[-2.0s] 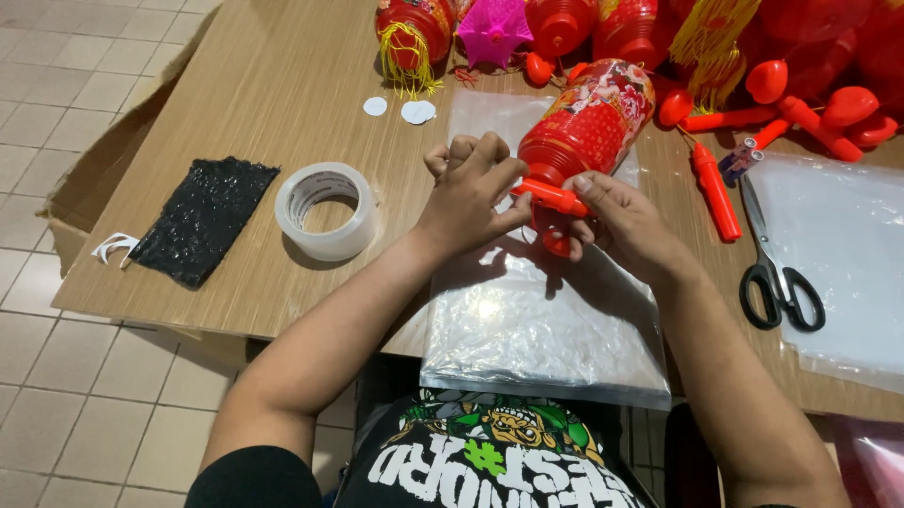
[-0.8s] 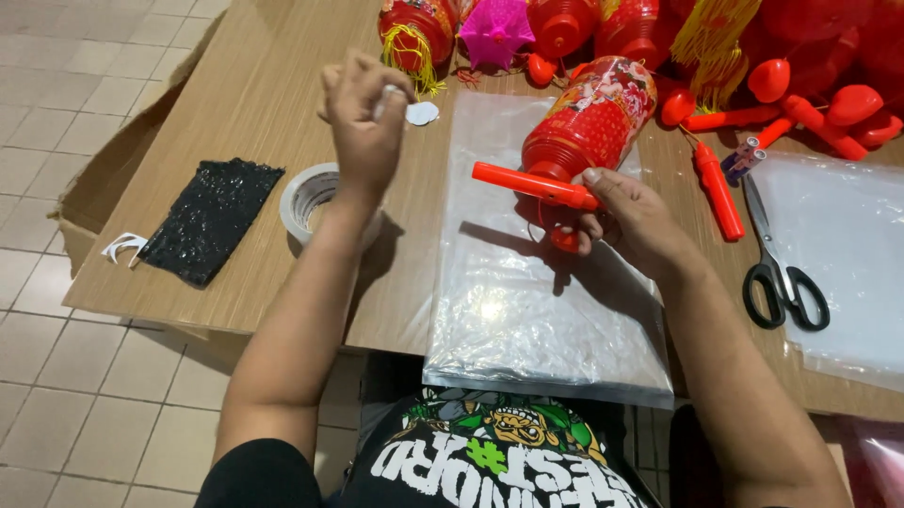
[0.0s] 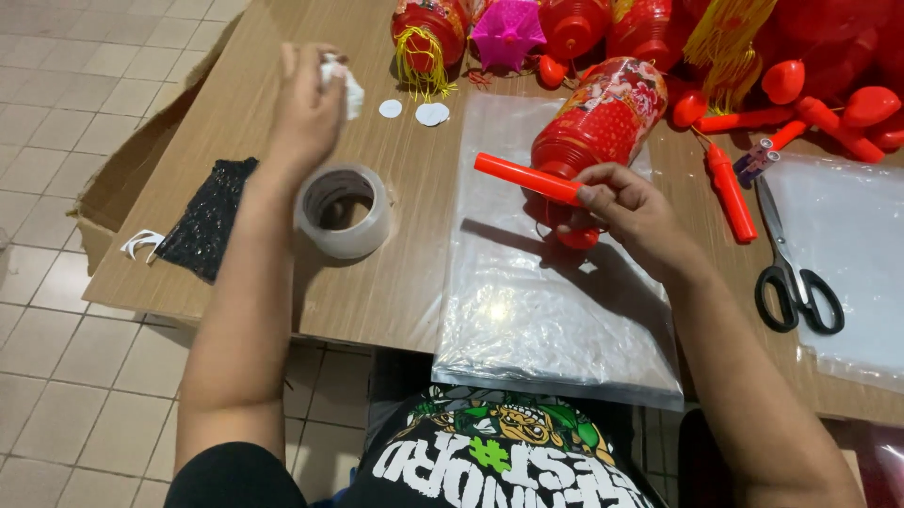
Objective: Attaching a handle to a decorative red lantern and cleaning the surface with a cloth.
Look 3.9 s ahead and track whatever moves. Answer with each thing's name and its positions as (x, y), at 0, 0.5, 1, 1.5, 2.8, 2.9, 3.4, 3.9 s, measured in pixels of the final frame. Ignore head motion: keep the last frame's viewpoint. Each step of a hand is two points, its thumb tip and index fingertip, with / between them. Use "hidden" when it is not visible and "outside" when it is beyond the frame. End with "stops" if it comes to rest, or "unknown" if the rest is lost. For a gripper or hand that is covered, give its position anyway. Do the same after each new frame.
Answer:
red floral lantern with yellow tassel: (603, 120) (603, 120) (590, 124) (574, 108) (612, 114) stops
red plastic lantern handle: (537, 181) (553, 197) (536, 172) (564, 188) (575, 206) (574, 206) (567, 215) (567, 215)
small white cloth: (343, 87) hidden hidden hidden (542, 183) (546, 188) (540, 182) (548, 179)
left hand: (338, 76)/(345, 66) (550, 203)/(534, 189) (540, 183)/(512, 182) (548, 238)/(546, 191) (543, 192)/(555, 158) (543, 195)/(553, 173) (540, 188)/(541, 182) (533, 183)/(548, 179)
right hand: (583, 195)/(575, 185) (570, 214)/(580, 186) (573, 196)/(585, 192) (573, 184)/(572, 172) (554, 207)/(553, 175) (551, 209)/(551, 173) (535, 224)/(538, 188) (568, 195)/(544, 188)

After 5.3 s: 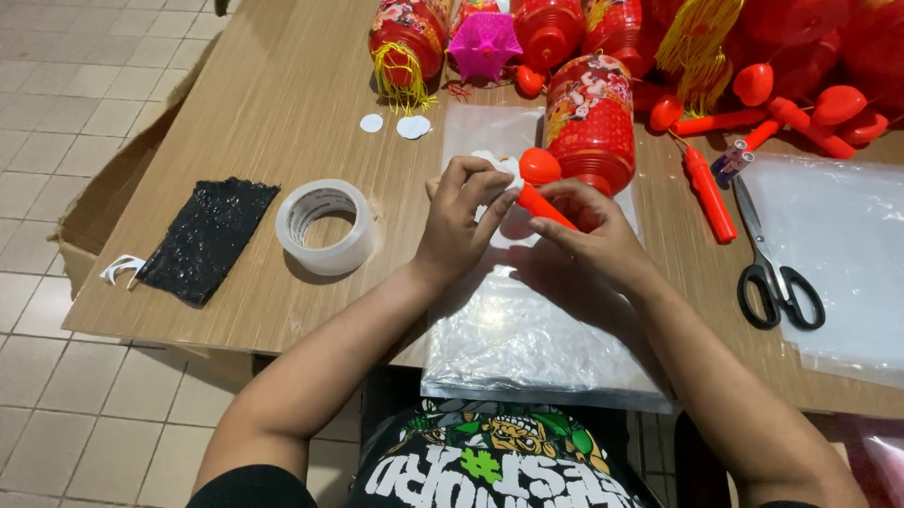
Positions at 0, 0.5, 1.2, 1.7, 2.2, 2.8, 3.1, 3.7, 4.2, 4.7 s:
red plastic lantern handle: (548, 213) (545, 208) (555, 204) (531, 226) (526, 226) (553, 309) stops
small white cloth: (501, 171) (500, 178) (472, 174) (500, 188) (472, 171) (483, 215) (522, 232) (528, 226) (530, 228) (514, 229)
left hand: (516, 196)/(509, 182) (497, 170)/(498, 166) (474, 158)/(479, 158) (506, 197)/(503, 192) (475, 169)/(473, 164) (493, 206)/(494, 200) (514, 230)/(513, 226) (525, 235)/(523, 231) (528, 234)/(524, 232) (534, 254)/(539, 249)
right hand: (534, 222)/(534, 190) (541, 206)/(536, 190) (537, 215)/(545, 180) (515, 235)/(510, 212) (516, 238)/(513, 213) (514, 253)/(514, 233) (528, 249)/(534, 238) (518, 266)/(518, 216) (520, 264)/(521, 221) (526, 267)/(523, 219)

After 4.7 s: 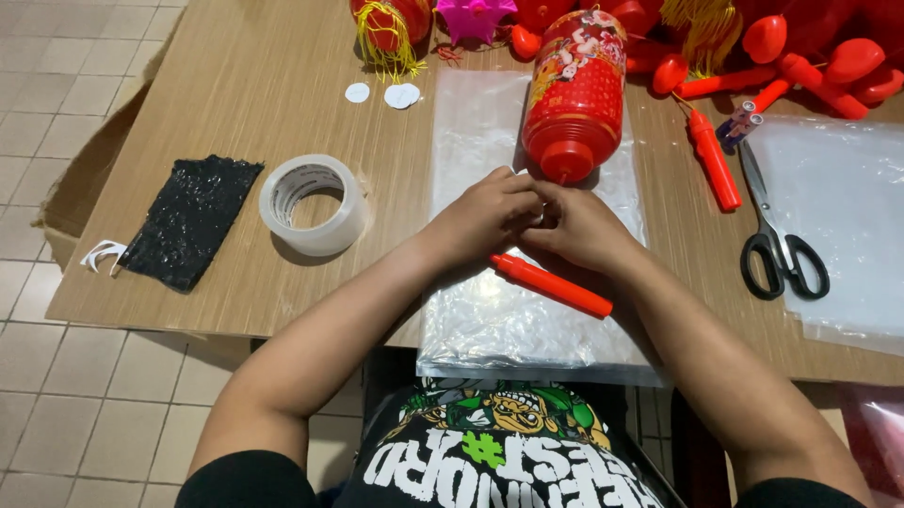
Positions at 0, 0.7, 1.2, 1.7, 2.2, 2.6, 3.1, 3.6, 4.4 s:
red plastic lantern handle: (552, 285) (552, 285) (552, 285) (553, 263) (562, 268) (571, 275) (560, 289) (561, 285) (579, 301)
small white cloth: (510, 200) (488, 201) (525, 168) (524, 165) (525, 161) (543, 184) (519, 180) (533, 177) (535, 182)
left hand: (531, 226)/(536, 221) (485, 207)/(481, 200) (519, 178)/(521, 170) (524, 189)/(526, 188) (532, 193)/(532, 188) (540, 213)/(546, 211) (521, 190)/(520, 188) (543, 231)/(541, 212) (542, 232)/(546, 212)
right hand: (524, 240)/(520, 189) (518, 228)/(517, 186) (522, 223)/(518, 157) (520, 234)/(529, 161) (520, 239)/(533, 164) (524, 239)/(544, 163) (519, 237)/(542, 166) (545, 199)/(528, 164) (589, 155)/(537, 153)

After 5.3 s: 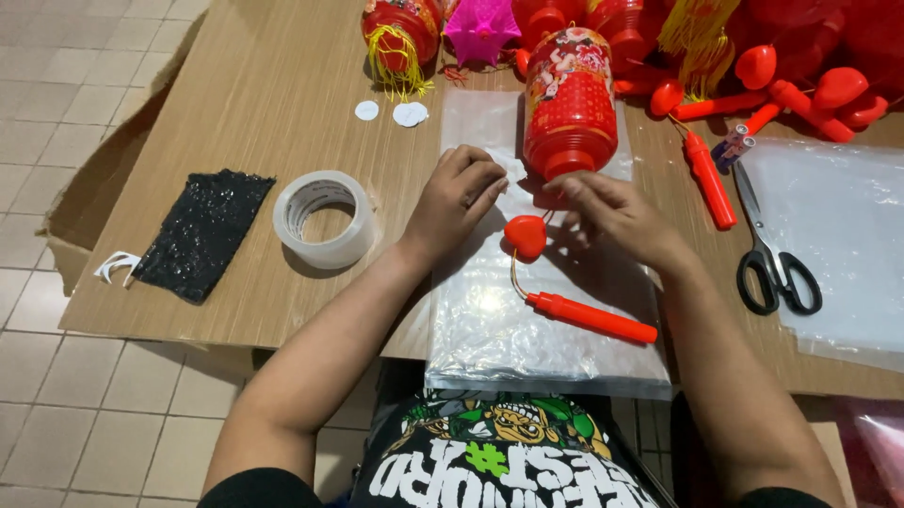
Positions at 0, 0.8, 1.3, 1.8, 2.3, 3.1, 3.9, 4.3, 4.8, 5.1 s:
red floral lantern with yellow tassel: (571, 107) (527, 123) (554, 164) (555, 202) (558, 166) (559, 155) (565, 162) (575, 153) (559, 170) (560, 173)
red plastic lantern handle: (593, 319) (593, 319) (593, 319) (570, 283) (567, 283) (570, 291) (575, 280) (574, 262) (520, 231) (520, 229)
small white cloth: (508, 171) (471, 161) (490, 161) (481, 174) (472, 163) (484, 179) (479, 159) (467, 137) (494, 154) (475, 160)
left hand: (505, 181)/(504, 176) (476, 157)/(478, 156) (500, 185)/(499, 178) (486, 172)/(487, 171) (473, 147)/(477, 154) (487, 161)/(485, 172) (483, 151)/(480, 154) (476, 152)/(473, 152) (503, 174)/(499, 165) (485, 154)/(482, 156)
right hand: (572, 182)/(550, 180) (547, 184)/(530, 74) (543, 223)/(536, 115) (551, 265)/(548, 152) (546, 234)/(578, 121) (537, 210)/(604, 115) (542, 222)/(600, 125) (549, 211)/(616, 111) (535, 227)/(583, 130) (534, 229)/(575, 133)

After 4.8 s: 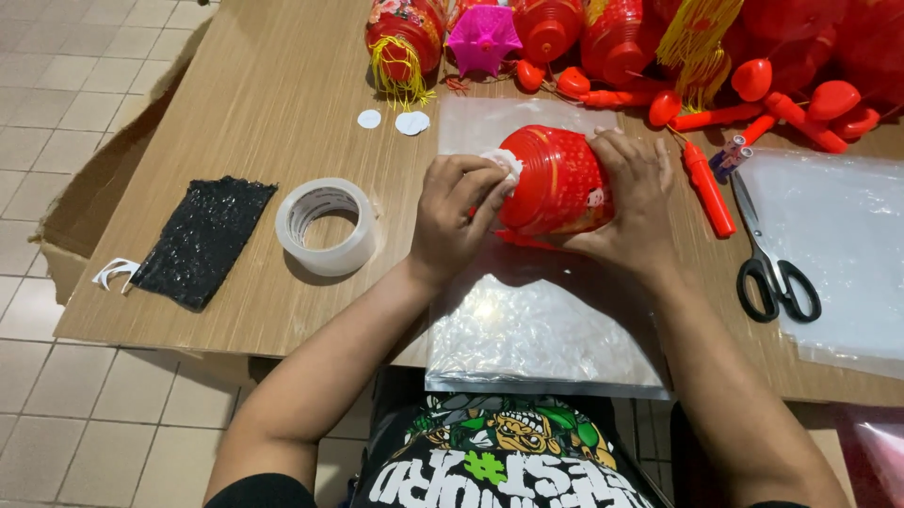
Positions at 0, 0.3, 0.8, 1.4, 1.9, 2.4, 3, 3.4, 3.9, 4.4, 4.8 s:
red floral lantern with yellow tassel: (568, 181) (567, 185) (570, 181) (575, 181) (571, 179) (562, 184) (562, 187) (555, 190) (552, 191) (551, 193) (553, 182)
small white cloth: (501, 165) (482, 171) (504, 169) (512, 179) (531, 182) (494, 155) (497, 164) (495, 161) (496, 159) (499, 163) (479, 156)
left hand: (511, 185)/(506, 176) (492, 165)/(489, 167) (513, 184)/(507, 181) (520, 192)/(513, 189) (533, 219)/(536, 206) (506, 186)/(505, 178) (514, 199)/(512, 190) (508, 187)/(508, 178) (506, 184)/(507, 175) (506, 180)/(509, 176) (478, 161)/(486, 147)
right hand: (541, 237)/(589, 141) (540, 238)/(581, 144) (546, 230)/(593, 138) (551, 227)/(587, 139) (549, 231)/(575, 147) (544, 234)/(564, 157) (536, 235)/(558, 160) (533, 238)/(555, 160) (534, 245)/(555, 162) (533, 245)/(556, 160) (537, 241)/(599, 140)

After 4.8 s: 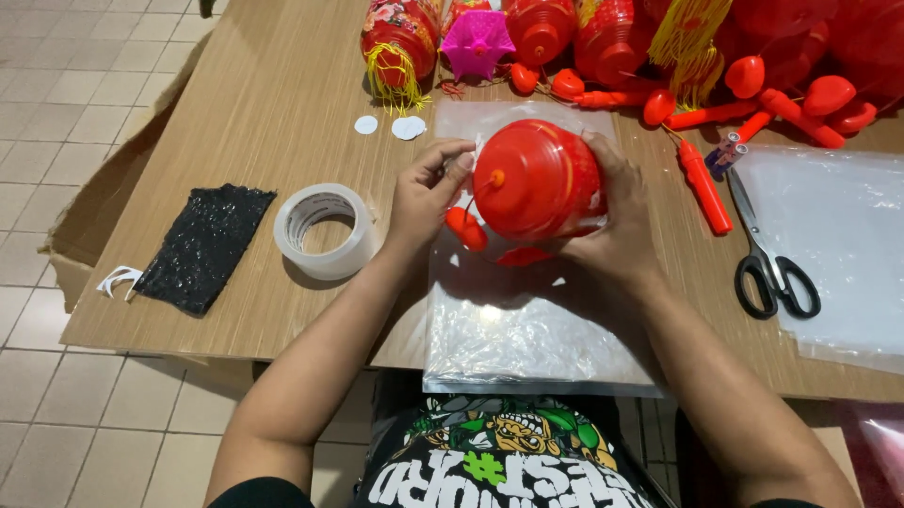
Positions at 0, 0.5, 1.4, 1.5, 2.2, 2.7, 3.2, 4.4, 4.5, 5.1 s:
red floral lantern with yellow tassel: (544, 182) (566, 157) (537, 194) (548, 187) (569, 183) (573, 199) (579, 197) (569, 236) (568, 234) (535, 189)
red plastic lantern handle: (525, 255) (576, 265) hidden hidden (523, 290) (488, 228) (531, 276) (508, 293) (510, 319) hidden
small white cloth: (470, 158) (520, 182) (502, 168) (515, 173) (524, 186) (569, 237) (548, 205) (523, 185) (571, 234) (547, 210)
left hand: (469, 163)/(477, 149) (525, 224)/(531, 198) (493, 195)/(513, 181) (512, 206)/(530, 198) (528, 221)/(540, 204) (563, 271)/(581, 260) (546, 244)/(555, 230) (525, 219)/(529, 203) (563, 269)/(570, 250) (553, 252)/(556, 229)
right hand: (530, 240)/(588, 139) (543, 209)/(620, 122) (528, 244)/(551, 155) (530, 239)/(558, 150) (572, 204)/(579, 154) (593, 165)/(557, 179) (602, 141)/(543, 154) (560, 175)/(539, 196) (565, 190)/(551, 184) (561, 264)/(570, 156)

